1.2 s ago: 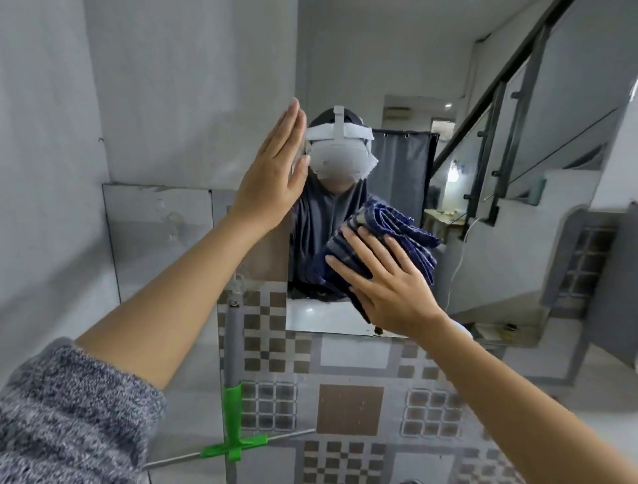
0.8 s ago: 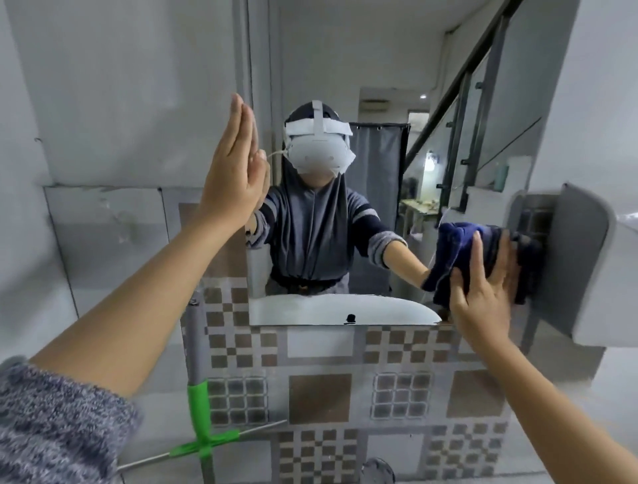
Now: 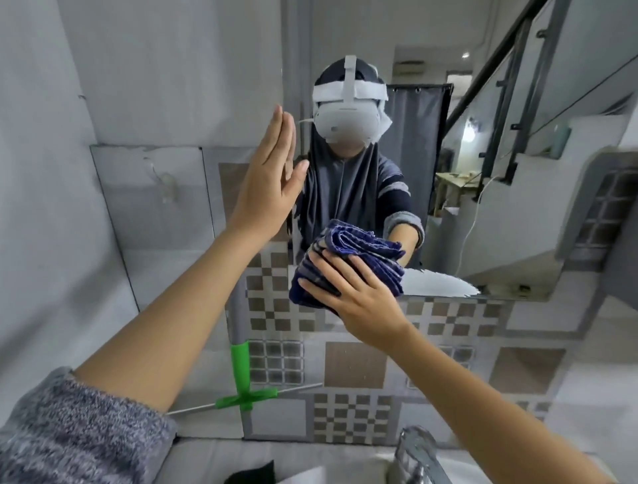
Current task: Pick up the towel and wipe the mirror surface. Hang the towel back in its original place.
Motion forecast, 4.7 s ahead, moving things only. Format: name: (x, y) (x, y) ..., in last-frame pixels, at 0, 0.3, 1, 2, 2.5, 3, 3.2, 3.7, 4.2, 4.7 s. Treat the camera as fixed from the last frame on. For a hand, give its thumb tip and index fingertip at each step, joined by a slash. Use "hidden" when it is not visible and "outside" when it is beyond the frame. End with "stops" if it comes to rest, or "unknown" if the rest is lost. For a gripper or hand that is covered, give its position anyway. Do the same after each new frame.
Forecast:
blue plaid towel: (349, 261) (460, 277) (521, 297) (468, 397) (471, 465) outside outside outside (182, 376) (156, 193)
left hand: (303, 162)/(285, 114) (306, 164)/(281, 124) (492, 285)/(489, 265) (473, 328)/(485, 315) (434, 383)/(435, 366) (420, 428)/(430, 395) (370, 481)/(387, 437) (180, 480)/(208, 443) (123, 292)/(138, 277) (94, 131)/(111, 126)
right hand: (342, 292)/(310, 271) (432, 296)/(418, 268) (489, 299)/(503, 267) (492, 364)/(485, 339) (509, 414)/(498, 391) (499, 458)/(467, 439) outside outside (200, 299)/(199, 292) (167, 129)/(154, 131)

